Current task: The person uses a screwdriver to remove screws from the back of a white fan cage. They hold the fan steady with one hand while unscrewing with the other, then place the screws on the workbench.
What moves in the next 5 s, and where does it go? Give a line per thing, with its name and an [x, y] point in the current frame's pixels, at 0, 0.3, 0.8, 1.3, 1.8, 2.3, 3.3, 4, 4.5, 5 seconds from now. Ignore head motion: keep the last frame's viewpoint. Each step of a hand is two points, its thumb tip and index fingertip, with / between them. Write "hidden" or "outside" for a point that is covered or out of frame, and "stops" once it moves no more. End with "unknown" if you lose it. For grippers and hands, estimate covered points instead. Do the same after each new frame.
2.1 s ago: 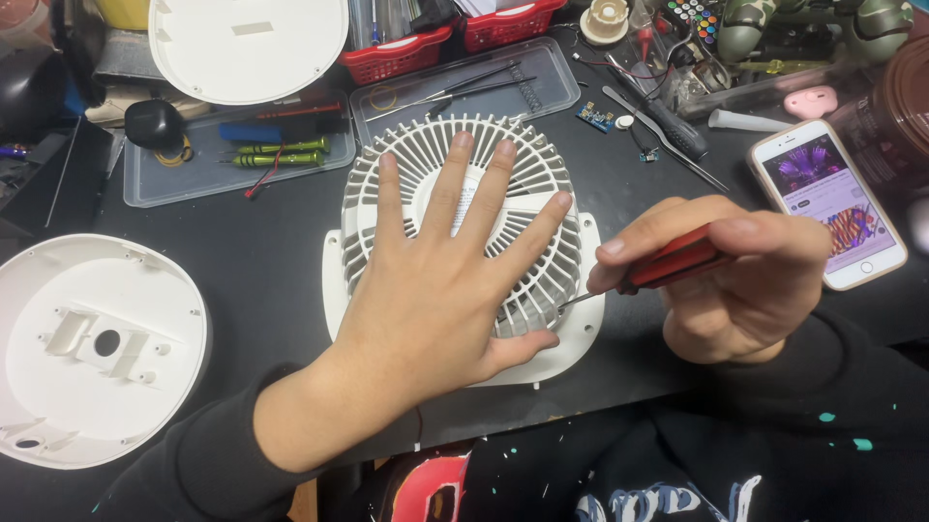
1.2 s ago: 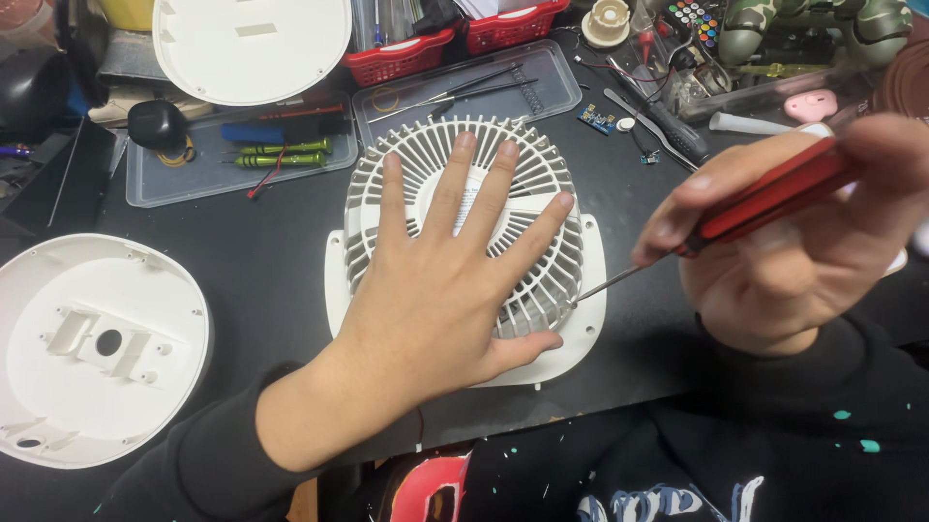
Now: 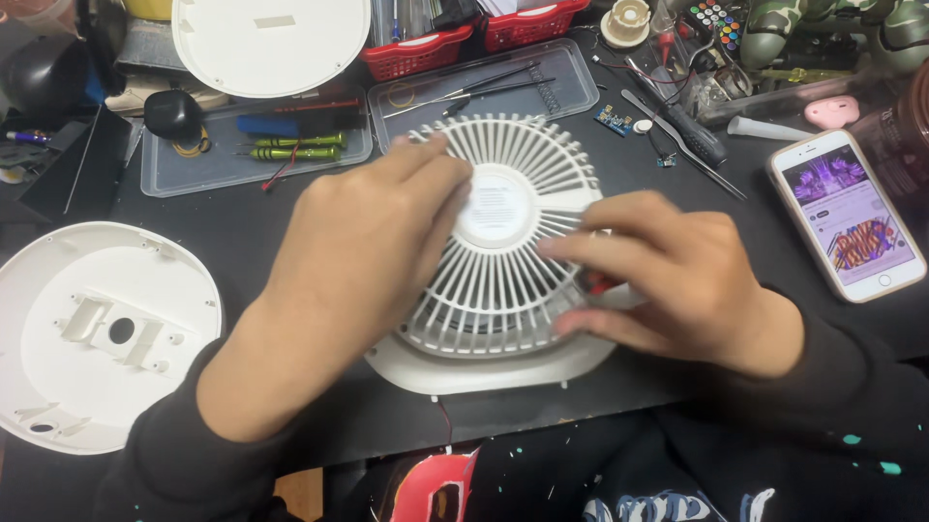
white desk fan with cage and stand: [491, 254] [539, 265] [571, 271] [568, 270] [567, 272] [566, 272] [569, 276] [576, 278] [539, 278] [522, 278]
red-handled screwdriver: [598, 283] [649, 319] [723, 306] [719, 304] [718, 305] [715, 305] [768, 278] [788, 273] [791, 313] [835, 282]
left hand: [458, 194]/[453, 188] [466, 164]/[485, 124] [381, 149]/[408, 76] [407, 129]/[411, 130] [403, 136]/[422, 126] [422, 138]/[427, 141] [430, 108]/[451, 101] [557, 334]/[579, 206] [474, 268]/[545, 185] [548, 404]/[611, 207]
right hand: [556, 326]/[552, 245] [592, 344]/[584, 261] [665, 315]/[655, 248] [660, 320]/[652, 250] [659, 323]/[649, 254] [659, 323]/[651, 254] [707, 310]/[684, 218] [747, 307]/[693, 226] [764, 360]/[673, 273] [855, 302]/[749, 280]

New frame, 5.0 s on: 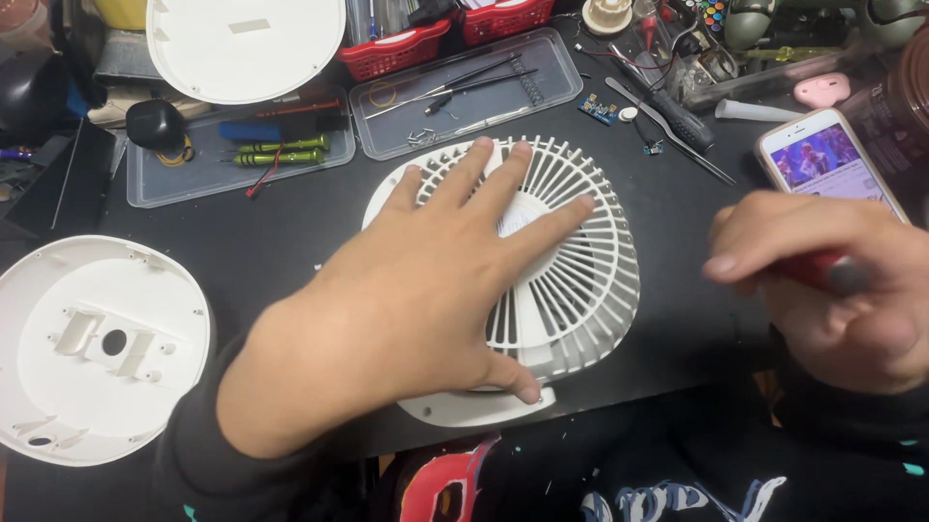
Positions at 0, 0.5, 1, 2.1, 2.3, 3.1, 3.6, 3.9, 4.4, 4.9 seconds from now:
white desk fan with cage and stand: [501, 276] [505, 272] [506, 273] [470, 263] [456, 258] [430, 240] stops
red-handled screwdriver: [813, 270] [835, 278] [830, 289] [737, 311] [690, 295] [585, 217] [605, 211] [632, 200] [561, 222] [553, 254]
left hand: [533, 402]/[586, 200] [553, 379]/[586, 189] [530, 387]/[585, 201] [487, 370]/[522, 191] [472, 363]/[503, 185] [443, 341]/[463, 175] [443, 341]/[466, 175] [443, 342]/[461, 176] [445, 342]/[462, 180] [442, 343]/[457, 182]
right hand: [831, 291]/[728, 270] [885, 296]/[834, 245] [863, 327]/[795, 261] [736, 360]/[765, 293] [680, 341]/[691, 271] [563, 265]/[580, 178] [580, 255]/[616, 161] [618, 245]/[656, 151] [553, 250]/[519, 182] [555, 261]/[526, 235]

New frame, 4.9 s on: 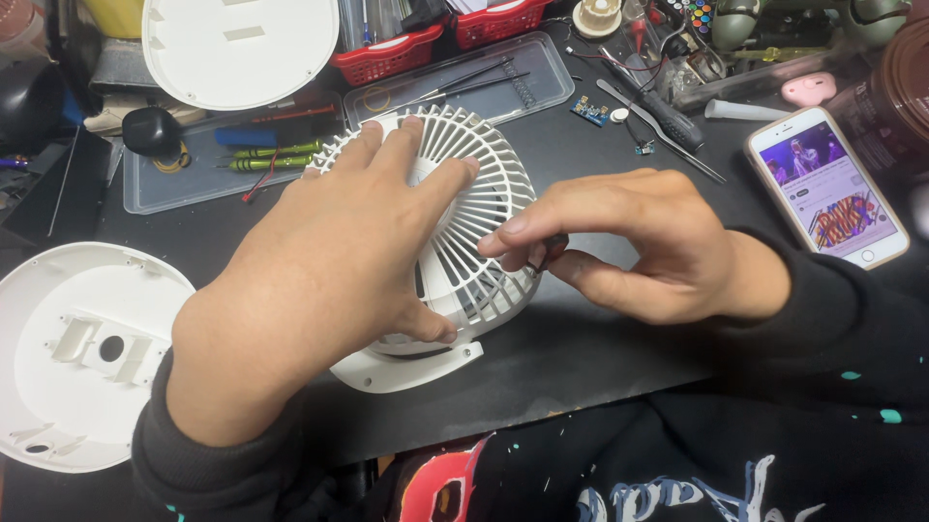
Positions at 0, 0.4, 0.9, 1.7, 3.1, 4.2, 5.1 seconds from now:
red-handled screwdriver: [546, 251] [555, 252] [558, 242] [568, 259] [557, 231] [571, 235] [565, 234]
left hand: [439, 342]/[452, 184] [440, 340]/[455, 181] [441, 341]/[456, 179] [427, 342]/[463, 183] [530, 288]/[503, 134] [524, 315]/[506, 131] [524, 316]/[509, 133]
right hand: [548, 258]/[518, 232] [538, 271]/[539, 234] [533, 286]/[541, 221] [560, 278]/[550, 247] [553, 248]/[555, 186] [545, 261]/[564, 201] [533, 268]/[559, 196]

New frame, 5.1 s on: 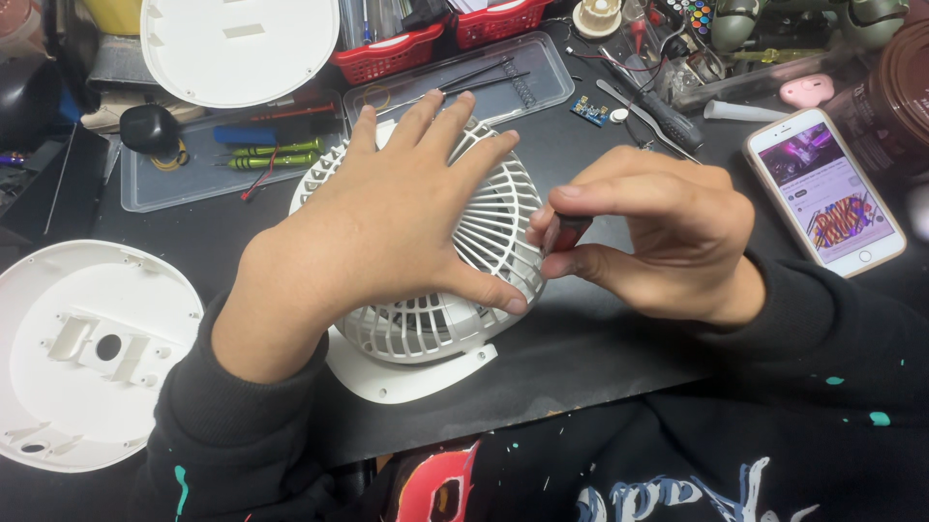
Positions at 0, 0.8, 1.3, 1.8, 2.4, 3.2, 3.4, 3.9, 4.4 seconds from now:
right hand: [533, 267]/[559, 195] [555, 259]/[560, 195] [541, 265]/[561, 209] [539, 288]/[566, 193] [535, 263]/[565, 190] [550, 244]/[581, 172] [557, 243]/[586, 163] [569, 239]/[603, 162] [575, 244]/[614, 171]

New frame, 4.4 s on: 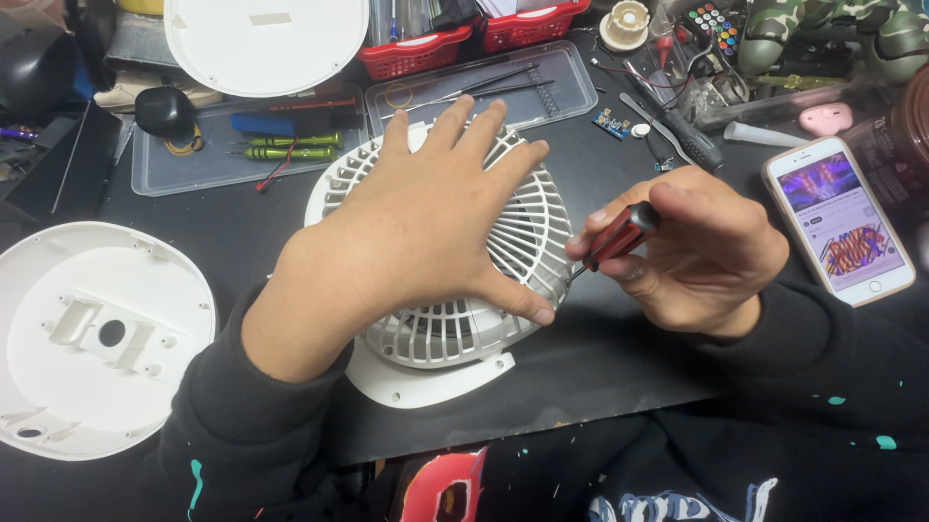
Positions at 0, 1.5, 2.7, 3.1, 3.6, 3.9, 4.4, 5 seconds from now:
right hand: [608, 261]/[662, 193] [587, 278]/[641, 203] [596, 264]/[654, 185] [618, 293]/[651, 192] [633, 243]/[653, 180] [592, 262]/[660, 185] [635, 269]/[657, 193] [620, 288]/[674, 199]

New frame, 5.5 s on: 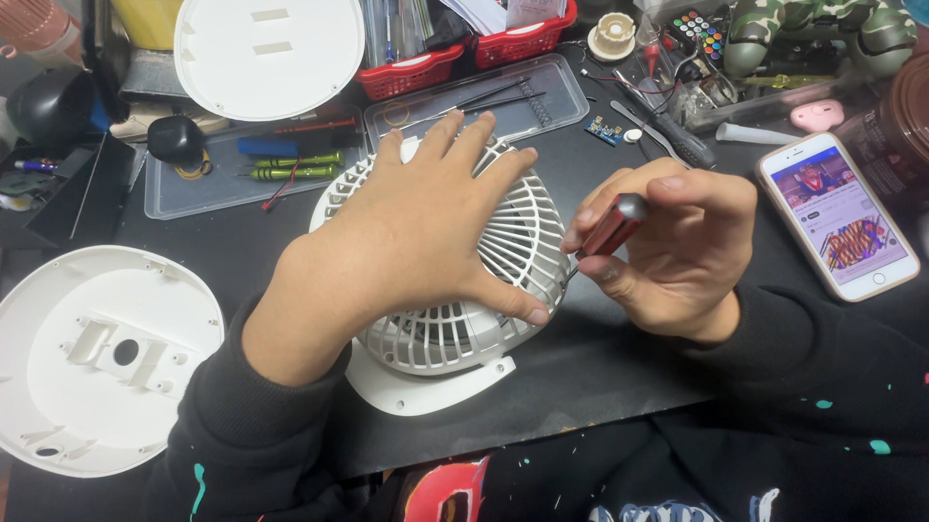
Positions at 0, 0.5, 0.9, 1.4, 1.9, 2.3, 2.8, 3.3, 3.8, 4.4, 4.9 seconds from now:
right hand: [588, 262]/[660, 197] [637, 233]/[658, 177] [585, 293]/[649, 216] [631, 248]/[657, 191] [586, 275]/[653, 214] [650, 251]/[653, 206] [600, 263]/[644, 175] [585, 299]/[664, 212] [628, 254]/[656, 200] [609, 267]/[666, 180] [588, 273]/[662, 214]

